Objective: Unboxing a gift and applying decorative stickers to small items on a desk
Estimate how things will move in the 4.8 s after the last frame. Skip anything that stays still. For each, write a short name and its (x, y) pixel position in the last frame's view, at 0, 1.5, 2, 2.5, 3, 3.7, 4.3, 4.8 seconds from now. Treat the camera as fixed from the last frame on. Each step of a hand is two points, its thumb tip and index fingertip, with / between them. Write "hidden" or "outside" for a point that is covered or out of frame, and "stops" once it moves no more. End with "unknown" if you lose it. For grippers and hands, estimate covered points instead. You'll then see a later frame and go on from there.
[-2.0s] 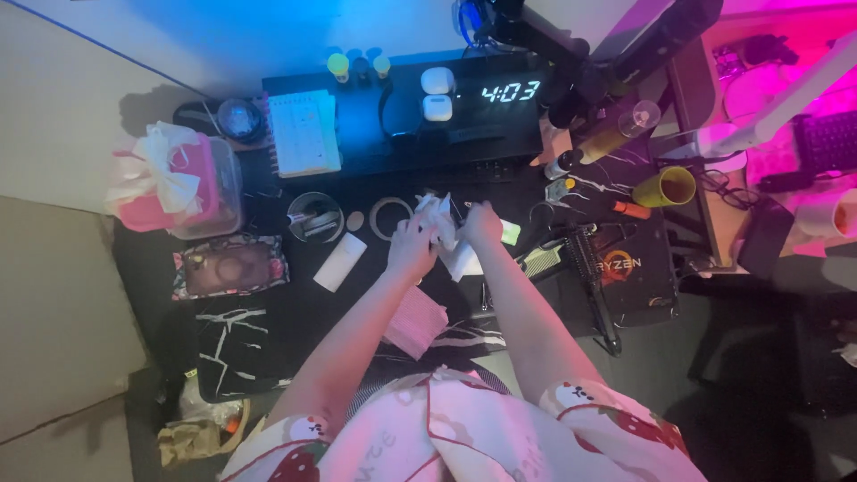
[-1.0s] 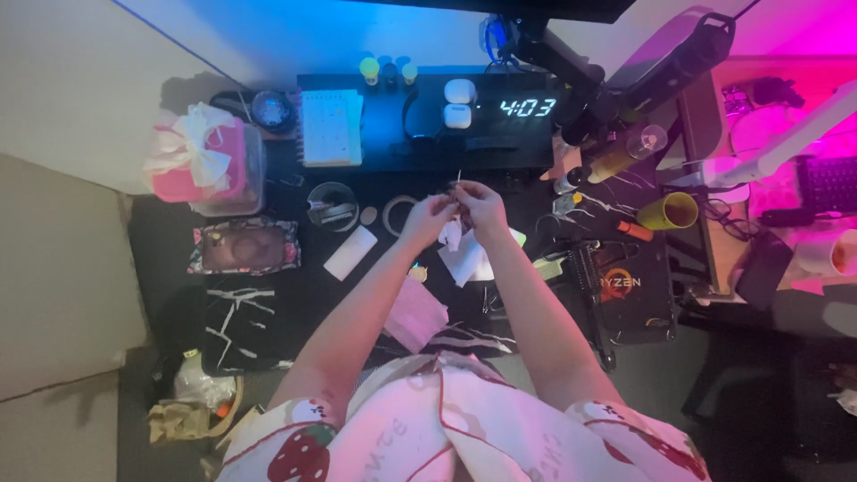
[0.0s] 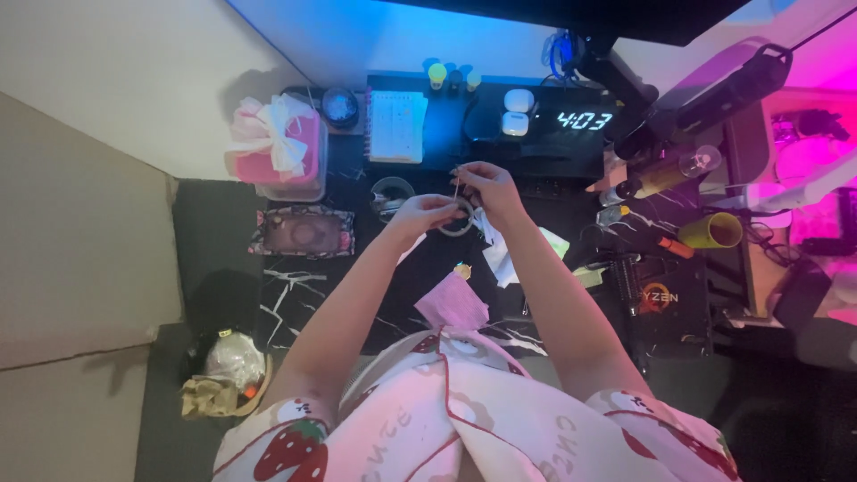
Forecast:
gold-faced watch with black strap: (462, 270) (462, 270) (462, 270) (462, 270) (462, 270) (467, 268) (505, 207) (517, 161)
small thin applicator tube: (457, 190) (489, 236) (490, 200) (441, 187) (427, 207) hidden hidden hidden
left hand: (460, 205)/(462, 202) (489, 224)/(489, 231) (485, 202)/(484, 207) (442, 185)/(439, 187) (430, 208)/(429, 208) (463, 260)/(457, 255) (496, 212)/(492, 205) (504, 161)/(501, 157)
right hand: (458, 167)/(458, 165) (524, 215)/(533, 207) (501, 192)/(501, 188) (447, 185)/(448, 179) (438, 192)/(438, 188) (471, 278)/(471, 256) (505, 206)/(510, 203) (534, 160)/(533, 162)

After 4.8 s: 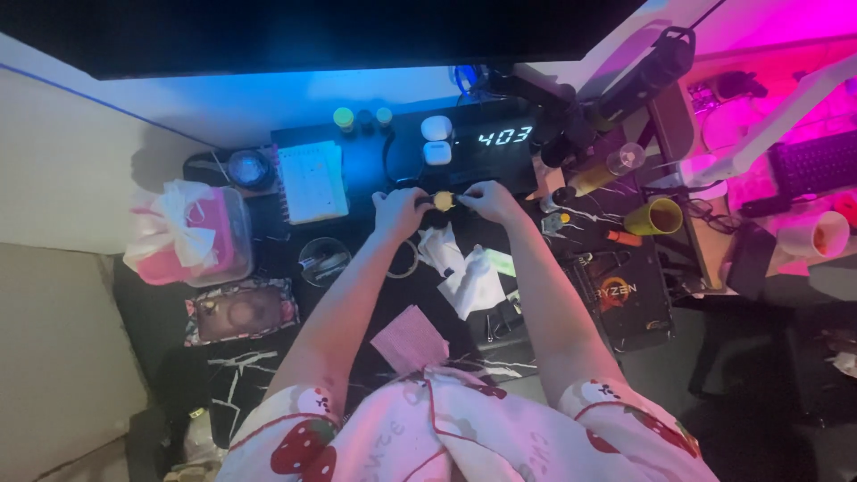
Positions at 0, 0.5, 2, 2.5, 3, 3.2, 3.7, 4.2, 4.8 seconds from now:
left hand: (430, 202)/(428, 197) (424, 194)/(419, 189) (429, 196)/(421, 190) (423, 197)/(412, 192) (422, 201)/(408, 188) (417, 204)/(400, 183) (413, 198)/(392, 180) (400, 167)/(386, 161) (397, 187)/(389, 175)
right hand: (458, 199)/(459, 198) (467, 191)/(471, 189) (473, 170)/(473, 158) (471, 175)/(477, 159) (461, 176)/(467, 156) (461, 198)/(462, 164) (450, 161)/(453, 151) (444, 154)/(448, 160) (432, 154)/(433, 146)

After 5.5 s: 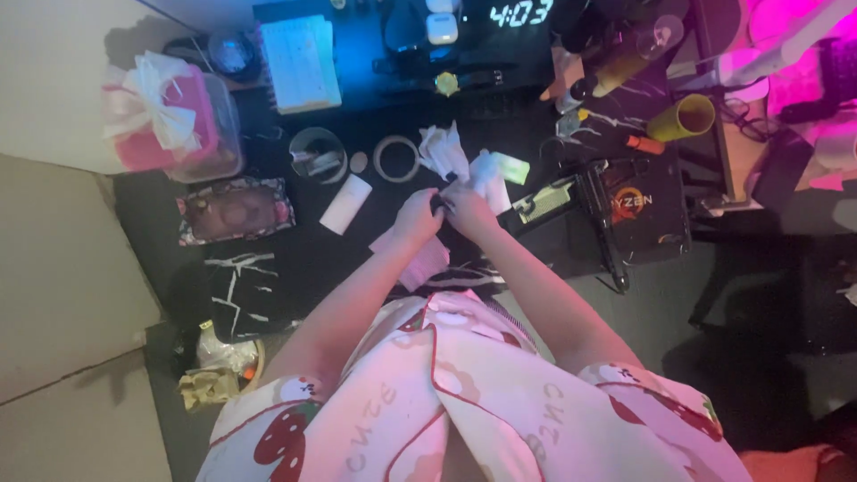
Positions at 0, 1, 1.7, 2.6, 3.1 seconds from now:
small green box: (509, 167) (457, 137) (424, 136) (417, 144) (421, 124)
left hand: (442, 209)/(438, 191) (436, 128)/(442, 141) (418, 127)/(409, 119) (412, 150)/(415, 130) (403, 114)/(399, 103)
right hand: (446, 208)/(442, 199) (449, 162)/(451, 127) (436, 139)/(440, 105) (415, 157)/(420, 132) (424, 120)/(432, 107)

